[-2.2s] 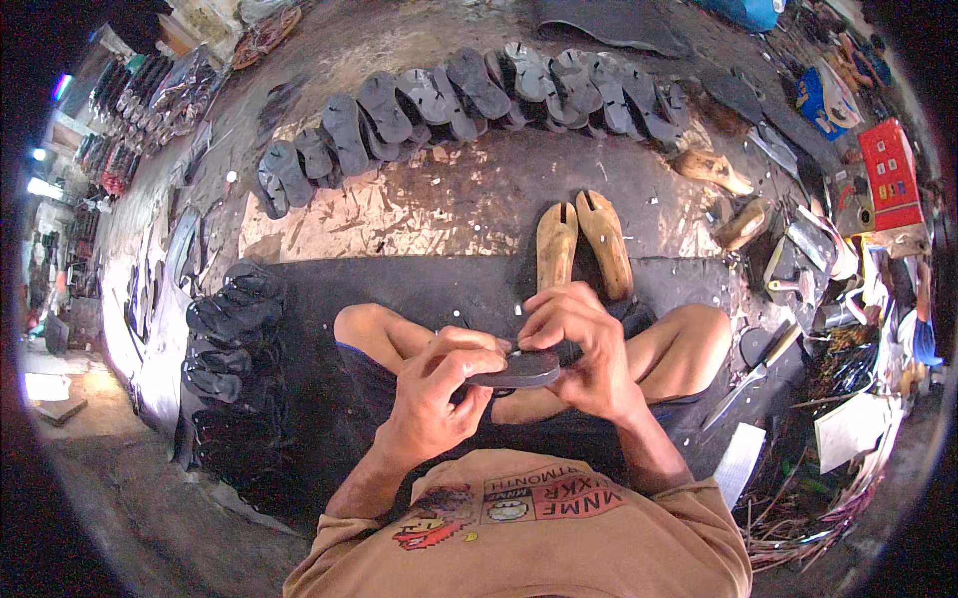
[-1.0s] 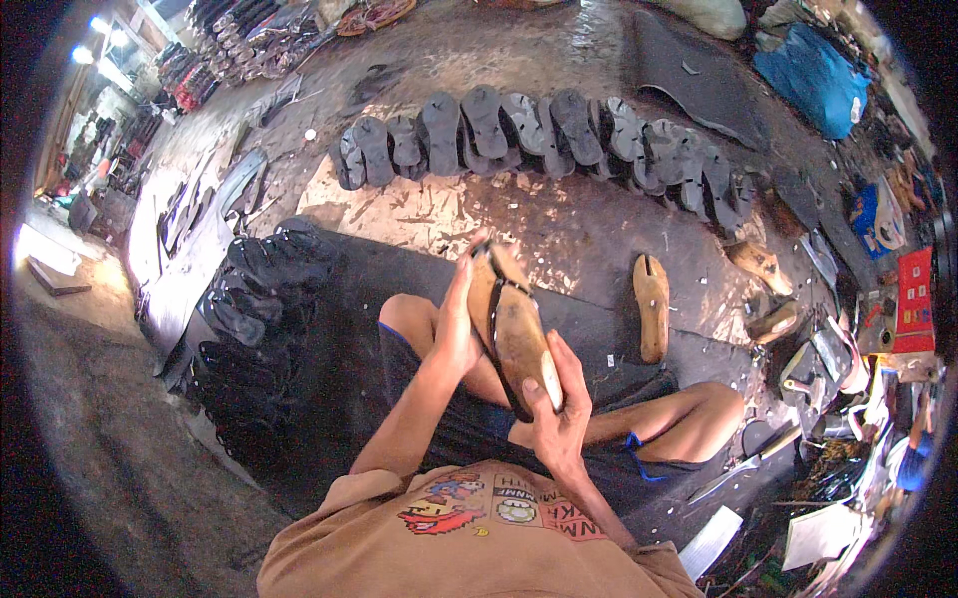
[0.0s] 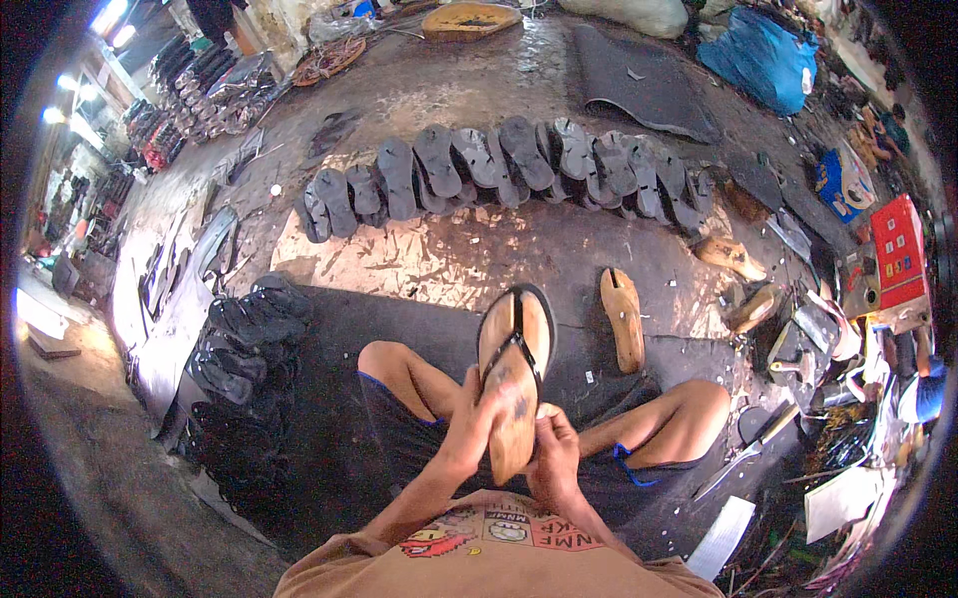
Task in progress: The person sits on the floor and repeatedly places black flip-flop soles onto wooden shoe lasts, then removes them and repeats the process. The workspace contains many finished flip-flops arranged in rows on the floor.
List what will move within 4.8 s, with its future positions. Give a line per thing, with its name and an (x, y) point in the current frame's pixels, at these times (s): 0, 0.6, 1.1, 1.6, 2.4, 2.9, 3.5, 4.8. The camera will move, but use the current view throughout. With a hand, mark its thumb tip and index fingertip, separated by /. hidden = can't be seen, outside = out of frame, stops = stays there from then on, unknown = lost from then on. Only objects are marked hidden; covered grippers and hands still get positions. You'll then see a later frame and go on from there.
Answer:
wooden shoe last with dark stain: (512, 381) (559, 379) (516, 337) (571, 333) (570, 328) (570, 328) (570, 328) (580, 312)
black flip-flop with round sticker: (521, 356) (516, 383) (504, 324) (452, 332) (205, 377) (222, 374) stops
black flip-flop with white label: hidden hidden hidden hidden hidden (571, 145) (477, 204) (470, 366)
left hand: (506, 382)/(502, 370) (511, 420)/(533, 420) (480, 373)/(498, 358) (446, 378)/(421, 344) (233, 390)/(228, 391) (262, 386)/(266, 375) (361, 312)/(344, 287) (461, 328)/(460, 300)
right hand: (535, 420)/(530, 409) (567, 458)/(554, 413) (499, 414)/(548, 347) (551, 368)/(588, 316) (598, 173)/(598, 160) (569, 191)/(572, 167) (539, 243)/(535, 235) (575, 327)/(591, 312)

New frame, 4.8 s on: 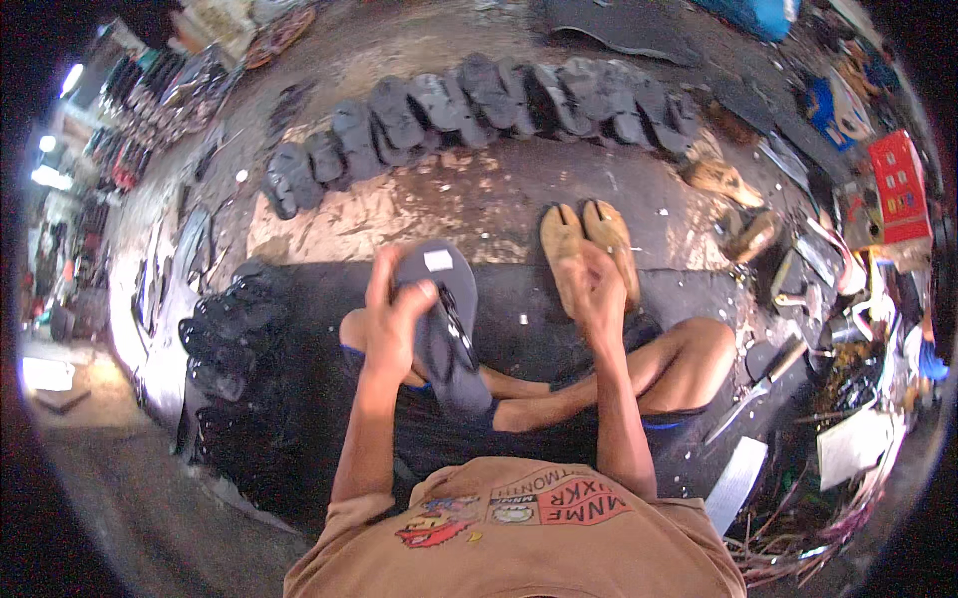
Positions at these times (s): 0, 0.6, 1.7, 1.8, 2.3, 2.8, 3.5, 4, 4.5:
wooden shoe last with dark stain: (563, 251) (471, 341) (472, 321) (467, 316) (475, 359) (504, 336) (482, 355) (475, 364) (566, 245)
black flip-flop with white label: (445, 326) (395, 255) (452, 303) (453, 299) (501, 329) (509, 297) (458, 340) (421, 236) (517, 319)
left hand: (429, 285)/(425, 254) (353, 225)/(353, 194) (394, 253)/(424, 221) (409, 292)/(450, 272) (431, 352)/(485, 351) (504, 350)/(485, 321) (507, 400)/(517, 369) (386, 291)/(391, 277) (499, 352)/(479, 317)
right hand: (559, 268)/(577, 250) (517, 403)/(515, 340) (498, 376)/(510, 325) (494, 384)/(506, 332) (521, 364)/(504, 388) (520, 373)/(526, 341) (487, 457)/(530, 335) (492, 426)/(528, 350) (527, 282)/(541, 237)

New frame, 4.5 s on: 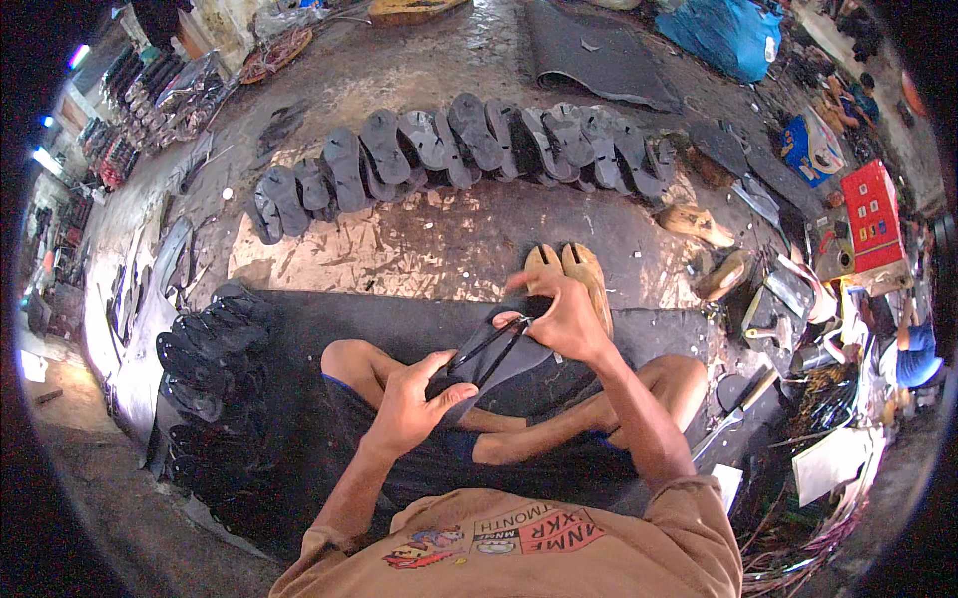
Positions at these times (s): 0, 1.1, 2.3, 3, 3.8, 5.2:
wooden shoe last with white dot: (587, 283) hidden (580, 284) (465, 370) (432, 380) (512, 394)
black flip-flop with white label: (491, 359) (292, 404) stops
black flip-flop with white label: hidden (472, 316) (440, 335) (388, 320) (423, 352) (466, 378)
left hand: (475, 390)/(456, 356) (389, 368)/(340, 326) (407, 299)/(442, 264) (360, 291)/(366, 265) (402, 359)/(435, 349) (450, 408)/(468, 406)
right hand: (502, 324)/(516, 282) (539, 338)/(530, 314) (579, 321)/(596, 285) (509, 424)/(511, 375) (470, 436)/(465, 394) (554, 452)/(511, 415)

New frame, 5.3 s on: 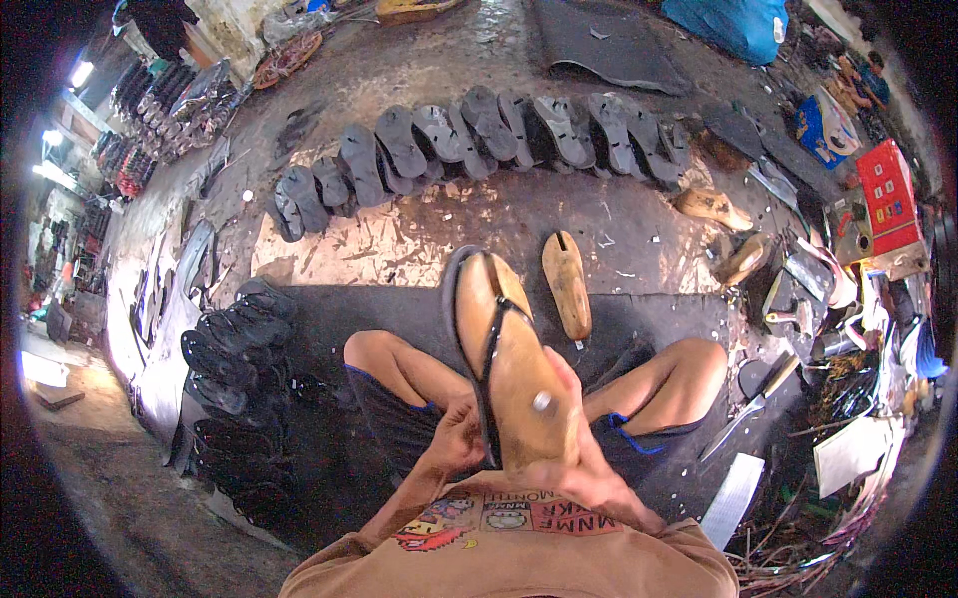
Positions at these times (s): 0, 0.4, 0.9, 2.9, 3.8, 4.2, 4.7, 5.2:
wooden shoe last with white dot: (519, 366) (512, 327) (507, 346) (559, 298) stops
black flip-flop with white label: (476, 351) (487, 308) (467, 341) (328, 425) stops
black flip-flop with white label: hidden hidden hidden hidden (532, 378) (540, 382) (545, 391) (545, 395)
left hand: (490, 407)/(509, 389) (460, 339)/(506, 320) (449, 309)/(491, 300) (341, 436)/(324, 442) (513, 385)/(485, 346) (519, 388)/(529, 363) (511, 394)/(511, 369) (518, 399)/(526, 378)
right hand: (530, 472)/(540, 358) (503, 422)/(550, 317) (542, 373)/(537, 318) (651, 154)/(657, 142) (554, 390)/(550, 353) (547, 394)/(532, 328) (558, 410)/(517, 353) (555, 407)/(552, 371)

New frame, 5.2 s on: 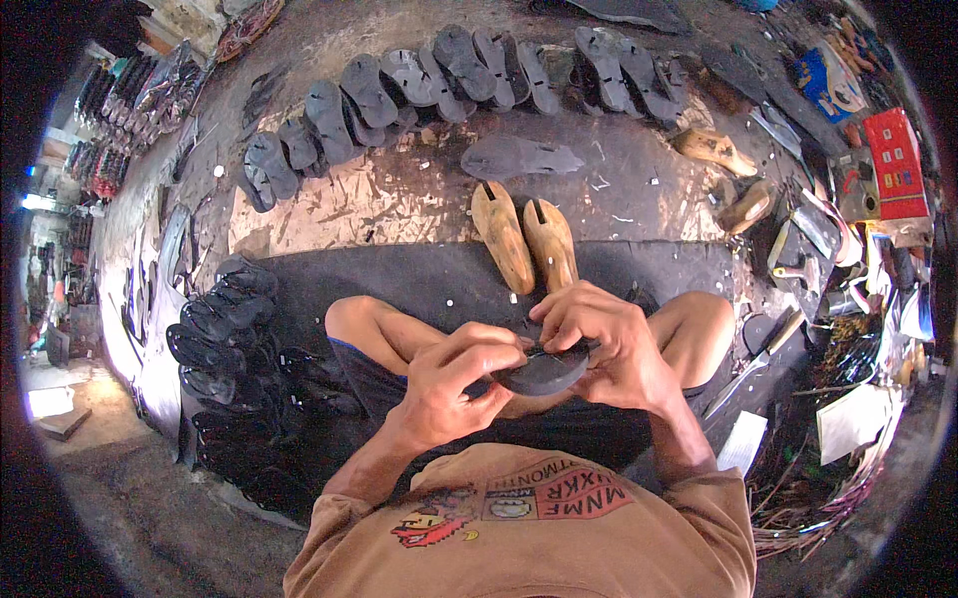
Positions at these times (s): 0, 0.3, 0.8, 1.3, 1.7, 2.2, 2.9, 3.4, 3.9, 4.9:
wooden shoe last with white dot: (549, 247) (549, 241) (504, 323) (452, 293) (440, 340) (474, 348) (538, 323) (495, 304) (529, 311) (571, 244)
black flip-flop with white label: (539, 366) (427, 273) (338, 264) (390, 281) (443, 318) (497, 323) (493, 309) (454, 293) (409, 258) (334, 433)
black flip-flop with white label: (521, 157) (521, 157) (521, 157) (521, 157) (521, 157) (521, 157) (521, 157) (521, 157) (521, 157) (542, 150)
left hand: (509, 370)/(516, 350) (393, 245)/(409, 198) (311, 246)/(286, 220) (374, 239)/(386, 209) (400, 322)/(456, 310) (426, 390)/(479, 345) (476, 341)/(487, 353) (499, 332)/(532, 300) (387, 268)/(435, 258) (360, 437)/(357, 441)
right hand: (550, 377)/(545, 340) (549, 303)/(563, 255) (553, 352)/(544, 329) (490, 359)/(502, 309) (514, 358)/(501, 345) (512, 378)/(485, 382) (544, 414)/(523, 343) (495, 420)/(535, 289) (536, 376)/(575, 287) (592, 163)/(590, 142)

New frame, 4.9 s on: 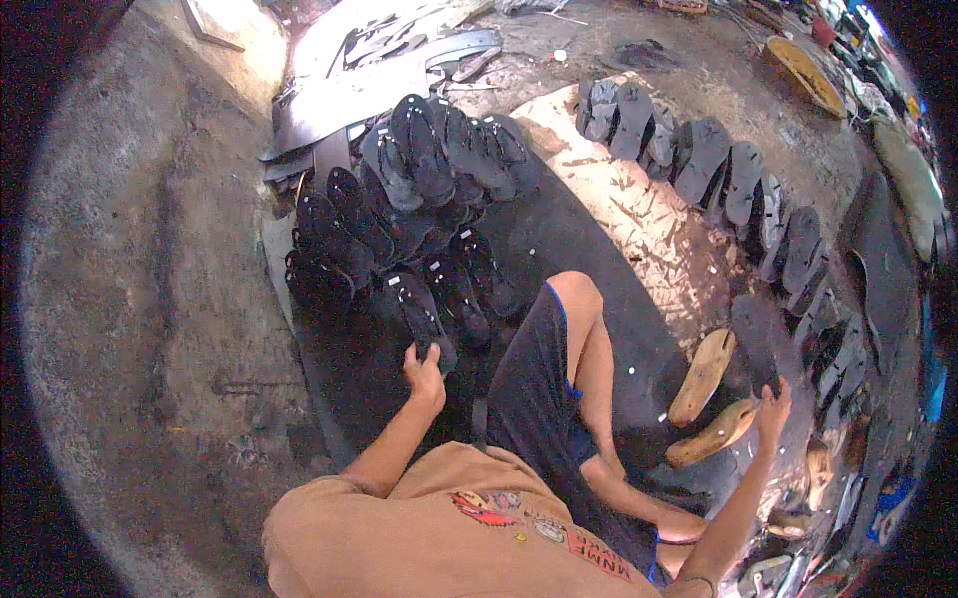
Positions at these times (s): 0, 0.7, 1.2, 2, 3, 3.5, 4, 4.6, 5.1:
wooden shoe last with dark stain: (702, 375) (702, 375) (702, 375) (668, 426) (593, 464) (651, 456) (680, 476) (681, 393) (721, 408)
black flip-flop with white label: (421, 317) (461, 337) stops
black flip-flop with white label: (757, 344) (693, 448) (701, 489) (658, 299) (645, 464) (683, 449) (685, 451) (706, 382) (672, 374)
left hand: (435, 345)/(424, 340) (669, 441)/(698, 433) (658, 469)/(691, 473) (674, 253)/(676, 219) (596, 444)/(603, 466) (660, 514)/(660, 438) (647, 460)/(634, 466) (640, 398)/(658, 387) (618, 404)/(623, 359)
right hand: (767, 389)/(780, 375) (678, 464)/(727, 442) (663, 489)/(704, 460) (640, 495)/(685, 456) (616, 501)/(583, 495) (612, 485)/(599, 471) (646, 532)/(649, 470) (620, 445)/(706, 433) (675, 409)/(755, 385)

